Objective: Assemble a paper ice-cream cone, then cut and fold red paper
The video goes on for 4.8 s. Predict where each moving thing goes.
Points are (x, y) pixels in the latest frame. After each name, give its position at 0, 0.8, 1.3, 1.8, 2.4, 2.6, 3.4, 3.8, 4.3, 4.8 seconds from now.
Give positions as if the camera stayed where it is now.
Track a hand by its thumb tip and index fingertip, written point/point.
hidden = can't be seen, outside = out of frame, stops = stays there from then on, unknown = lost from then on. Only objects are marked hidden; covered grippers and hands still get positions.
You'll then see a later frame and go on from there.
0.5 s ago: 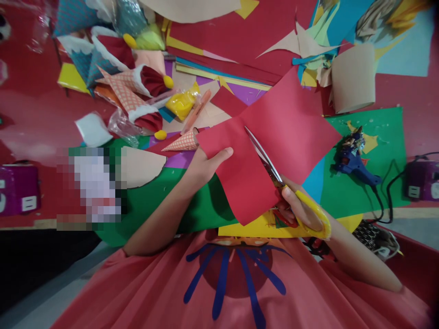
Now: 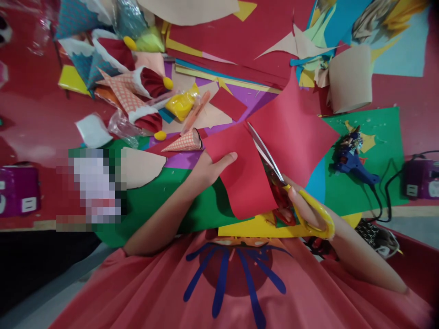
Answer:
scissors with yellow and red handles: (285, 183) (283, 182) (281, 182) (308, 150) (275, 104) (278, 87) (275, 98) stops
small red paper piece: (242, 174) (244, 173) (241, 171) (237, 157) (241, 158) (242, 159) (258, 148) (272, 153) (250, 163) (248, 162)
large red paper sheet: (293, 131) (297, 130) (301, 118) (286, 138) (273, 131) (269, 121) stops
left hand: (238, 152)/(234, 145) (243, 155)/(239, 139) (238, 152)/(233, 144) (231, 142)/(226, 134) (234, 147)/(228, 135) (230, 148)/(228, 141) (231, 135)/(228, 152) (237, 155)/(243, 146) (247, 176)/(250, 158) (240, 166)/(245, 159)
right hand: (286, 189)/(275, 199) (278, 184)/(276, 195) (275, 181)/(270, 192) (290, 158)/(290, 147) (270, 105)/(278, 102) (277, 104)/(277, 84) (292, 165)/(291, 154) (318, 147)/(305, 147) (247, 173)/(250, 158) (247, 173)/(252, 169)

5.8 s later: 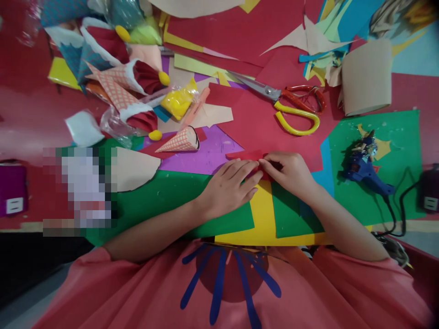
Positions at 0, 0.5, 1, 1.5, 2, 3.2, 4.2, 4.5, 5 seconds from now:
small red paper piece: (255, 163) (264, 165) (262, 169) (263, 169) (261, 168) (261, 168) (261, 168) (261, 168) (257, 166)
left hand: (256, 186)/(261, 172) (257, 189)/(264, 169) (254, 183)/(259, 166) (256, 186)/(260, 163) (255, 185)/(255, 165) (253, 188)/(257, 164) (253, 188)/(258, 164) (253, 188)/(258, 164) (251, 187)/(254, 162)
right hand: (259, 160)/(266, 172) (270, 150)/(267, 145) (267, 154)/(265, 152) (273, 162)/(260, 153) (272, 165)/(257, 153) (271, 164)/(256, 154) (270, 165)/(255, 154) (270, 164)/(257, 153) (266, 167)/(255, 157)

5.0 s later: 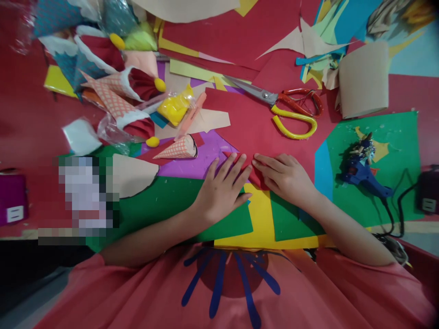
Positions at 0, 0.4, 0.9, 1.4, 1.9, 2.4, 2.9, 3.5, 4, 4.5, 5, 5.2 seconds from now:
left hand: (249, 191)/(252, 167) (240, 189)/(240, 163) (239, 189)/(240, 165) (239, 189)/(240, 165) (235, 185)/(239, 163) (235, 185)/(239, 163) (236, 185)/(240, 162) (236, 184)/(240, 162) (234, 183)/(235, 161) (235, 191)/(241, 167) (241, 197)/(253, 175) (243, 199)/(250, 177)
right hand: (264, 172)/(253, 161) (255, 178)/(253, 163) (254, 178)/(253, 163) (254, 178)/(254, 163) (254, 179)/(253, 164) (255, 179)/(254, 163) (256, 179)/(254, 161) (255, 179)/(254, 162) (255, 178)/(255, 162) (255, 178)/(255, 162) (260, 174)/(255, 161) (259, 174)/(255, 162)

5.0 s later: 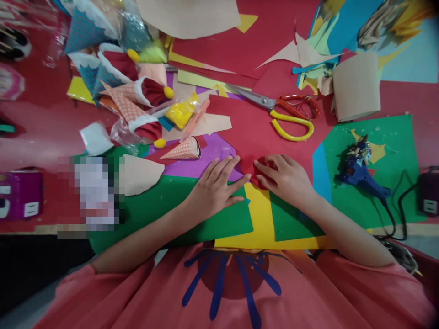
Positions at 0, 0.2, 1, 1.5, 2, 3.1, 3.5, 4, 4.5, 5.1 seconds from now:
small red paper piece: (252, 169) (253, 169) (252, 168) (253, 168) (255, 166) (245, 162) (242, 162) (246, 168) (245, 185) (244, 177)
left hand: (241, 197)/(253, 175) (243, 198)/(250, 177) (237, 184)/(239, 167) (230, 179)/(234, 159) (239, 178)/(239, 169) (254, 169)/(256, 162) (250, 169)/(252, 163) (240, 167)/(238, 173) (218, 144)/(236, 156) (243, 158)/(241, 153)
right hand: (259, 173)/(255, 162) (259, 174)/(254, 162) (255, 177)/(253, 163) (252, 182)/(255, 154) (264, 184)/(267, 151) (255, 159)/(248, 142) (248, 177)/(242, 150) (252, 175)/(246, 158) (254, 171)/(247, 160) (255, 161)/(253, 153)

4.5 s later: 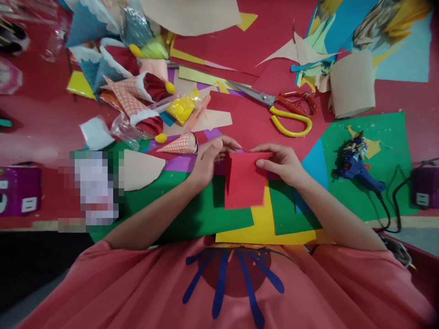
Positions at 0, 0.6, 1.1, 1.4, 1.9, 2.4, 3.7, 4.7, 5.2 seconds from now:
small red paper piece: (246, 178) (245, 171) (245, 176) (245, 177) (246, 181) (245, 182) (256, 161) (252, 163) (252, 160)
left hand: (220, 137)/(237, 150) (244, 152)/(242, 148) (245, 155)/(245, 153) (243, 154)/(245, 155) (246, 158)/(247, 159) (246, 160)/(246, 161) (248, 161)/(245, 137) (243, 157)/(249, 145) (245, 156)/(248, 143)
right hand: (255, 164)/(248, 154) (256, 155)/(253, 148) (254, 156)/(252, 153) (253, 157)/(252, 155) (251, 158)/(250, 160) (251, 158)/(251, 162) (271, 137)/(279, 149) (265, 141)/(267, 150) (267, 139)/(268, 147)

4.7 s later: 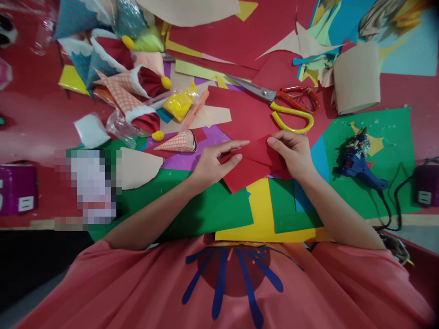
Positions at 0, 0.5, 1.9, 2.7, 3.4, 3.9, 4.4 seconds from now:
small red paper piece: (252, 161) (251, 158) (254, 156) (253, 159) (251, 162) (244, 182) (245, 168)
left hand: (242, 155)/(249, 143) (245, 154)/(247, 141) (238, 152)/(245, 141) (239, 150)/(243, 148) (238, 149)/(241, 149) (252, 167)/(236, 176) (243, 150)/(235, 164)
right hand: (265, 138)/(267, 147) (267, 136)/(268, 144) (271, 134)/(271, 140) (269, 136)/(271, 137) (270, 137)/(274, 140) (255, 155)/(261, 157) (257, 149)/(258, 153)

